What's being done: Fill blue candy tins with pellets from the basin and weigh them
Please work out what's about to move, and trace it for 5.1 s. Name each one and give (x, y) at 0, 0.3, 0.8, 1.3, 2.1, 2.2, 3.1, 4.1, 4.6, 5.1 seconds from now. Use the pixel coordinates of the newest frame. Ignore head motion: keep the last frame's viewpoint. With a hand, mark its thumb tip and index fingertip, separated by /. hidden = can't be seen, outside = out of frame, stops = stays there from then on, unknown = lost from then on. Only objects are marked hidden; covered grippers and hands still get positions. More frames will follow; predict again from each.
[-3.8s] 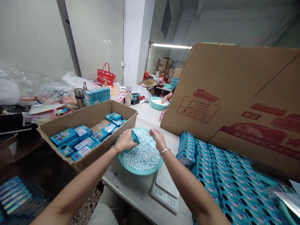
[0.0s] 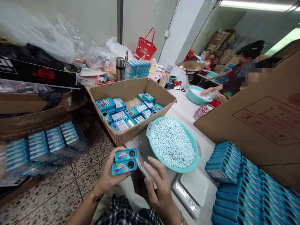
blue candy tin: (126, 154) (112, 159) (141, 163) (233, 187) (237, 191) (237, 191) (237, 191) (266, 205) (243, 190) (220, 187)
blue candy tin: (124, 167) (110, 173) (132, 176) (215, 191) (168, 182) (161, 171) (165, 175) stops
left hand: (130, 172)/(124, 150) (116, 178)/(111, 155) (136, 183)/(133, 157) (220, 203)/(222, 187) (173, 187)/(172, 175) (167, 179)/(164, 168) (166, 179)/(165, 163) (240, 196)/(244, 194) (236, 195)/(233, 182) (215, 192)/(215, 178)
right hand: (147, 179)/(144, 164) (138, 155)/(136, 142) (155, 183)/(149, 171) (241, 224)/(232, 213) (210, 154)/(204, 146) (177, 150)/(179, 138) (181, 131)/(181, 133) (253, 198)/(247, 192) unknown

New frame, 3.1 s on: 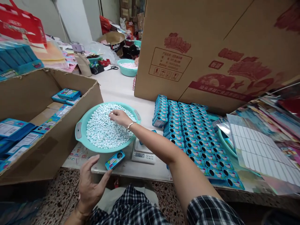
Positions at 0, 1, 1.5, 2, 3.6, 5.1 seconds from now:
blue candy tin: (149, 136) (165, 131) (155, 131) (150, 138) hidden (158, 126)
blue candy tin: (115, 161) (115, 161) (115, 161) (115, 161) (115, 161) (128, 156)
left hand: (108, 169)/(98, 158) (160, 134)/(162, 132) (160, 135)/(157, 128) (153, 142)/(150, 133) unknown
right hand: (109, 115)/(110, 117) (171, 127)/(168, 126) unknown

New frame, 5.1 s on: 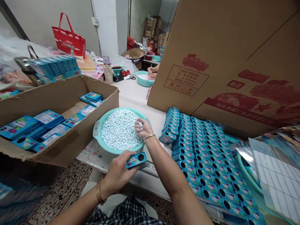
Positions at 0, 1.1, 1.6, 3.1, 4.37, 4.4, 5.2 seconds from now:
blue candy tin: (136, 161) (160, 141) (159, 143) (162, 144) (162, 144) (162, 144) (161, 148)
handful of white and blue pellets: (140, 126) (175, 140) (170, 140) hidden (182, 162) (182, 162) (177, 156)
left hand: (139, 165)/(138, 156) (148, 147)/(146, 131) (160, 148)/(163, 141) (144, 148)/(147, 141) (167, 132)/(168, 128) (164, 132)/(164, 127) (161, 150)/(162, 144)
right hand: (138, 118)/(139, 120) (180, 132)/(176, 133) (177, 130)/(172, 132) (189, 144)/(186, 146) (184, 156)/(186, 156) (184, 156)/(186, 156) (181, 151)/(181, 149)

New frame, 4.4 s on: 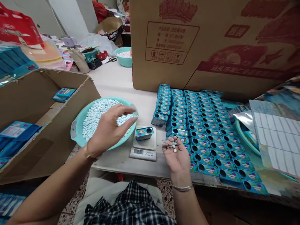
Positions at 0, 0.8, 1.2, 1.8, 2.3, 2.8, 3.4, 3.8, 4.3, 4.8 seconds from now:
blue candy tin: (144, 133) (148, 135) (158, 137) (150, 133) (145, 133) (145, 133) (160, 134) (158, 135) (155, 133) (148, 134)
handful of white and blue pellets: (172, 146) (167, 139) (166, 138) (175, 138) (178, 140) (177, 141) (166, 137) (163, 137) (162, 138) (176, 141)
left hand: (139, 121)/(139, 114) (147, 137)/(148, 131) (157, 139)/(159, 133) (148, 136)/(149, 129) (126, 131)/(124, 116) (137, 136)/(138, 123) (155, 136)/(160, 131) (154, 136)/(158, 131) (153, 135)/(155, 132) (147, 136)/(148, 125)
right hand: (175, 138)/(176, 138) (172, 133)/(171, 131) (170, 129)/(168, 129) (181, 131)/(179, 130) (181, 132)/(181, 132) (179, 132)/(179, 132) (170, 130)/(168, 129) (167, 130)/(166, 129) (165, 130)/(165, 130) (180, 132)/(180, 131)

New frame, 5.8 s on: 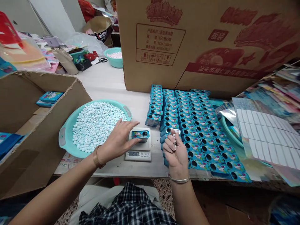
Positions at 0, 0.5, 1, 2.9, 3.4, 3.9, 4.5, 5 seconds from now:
blue candy tin: (140, 135) (145, 133) (155, 125) hidden hidden hidden hidden hidden
open cardboard box of blue tins: (33, 127) (33, 127) (33, 127) outside outside outside hidden hidden
left hand: (139, 139)/(140, 124) (145, 131)/(144, 125) (154, 115)/(152, 119) outside outside unknown
right hand: (176, 132)/(173, 132) (183, 135)/(181, 135) (191, 139)/(188, 139) outside/(29, 157) unknown

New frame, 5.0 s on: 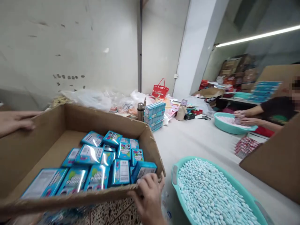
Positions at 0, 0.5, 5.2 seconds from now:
open cardboard box of blue tins: (87, 159) (93, 156) (125, 123)
right hand: (133, 190)/(137, 190) (131, 185)/(130, 194) unknown

